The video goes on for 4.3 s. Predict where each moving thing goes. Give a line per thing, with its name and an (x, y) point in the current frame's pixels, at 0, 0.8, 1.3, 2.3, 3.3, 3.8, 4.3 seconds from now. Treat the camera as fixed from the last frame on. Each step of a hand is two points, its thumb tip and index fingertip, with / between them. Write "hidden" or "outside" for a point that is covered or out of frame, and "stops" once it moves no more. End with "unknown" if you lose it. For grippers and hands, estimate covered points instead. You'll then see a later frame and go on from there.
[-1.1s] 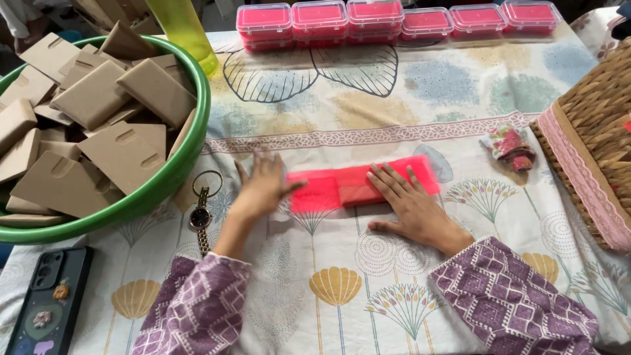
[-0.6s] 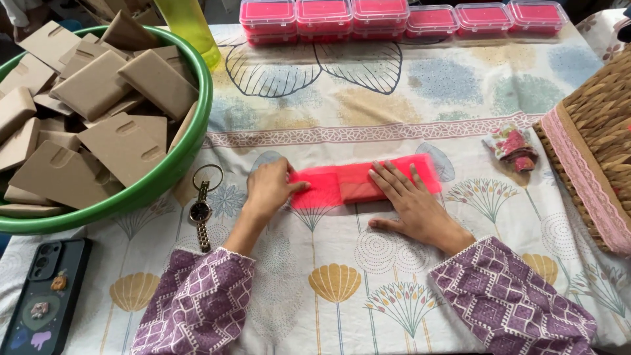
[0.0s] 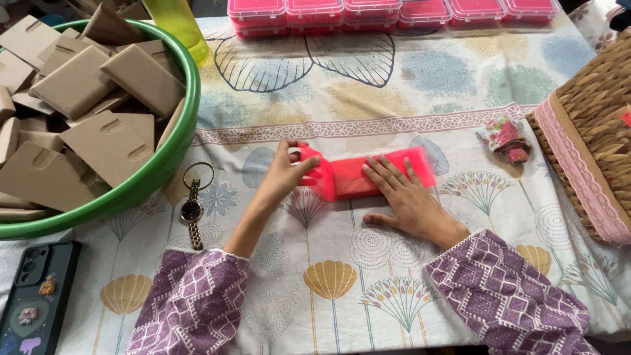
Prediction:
left hand: (318, 159)/(307, 147) (309, 167)/(294, 146) (321, 158)/(300, 142) (375, 209)/(359, 164) (378, 221)/(374, 173) (377, 223)/(355, 164) (360, 188)/(318, 156)
right hand: (365, 221)/(367, 165) (344, 231)/(343, 174) (346, 226)/(343, 172) (406, 166)/(406, 148) (396, 165)/(407, 140) (370, 201)/(373, 167) (364, 206)/(365, 176)

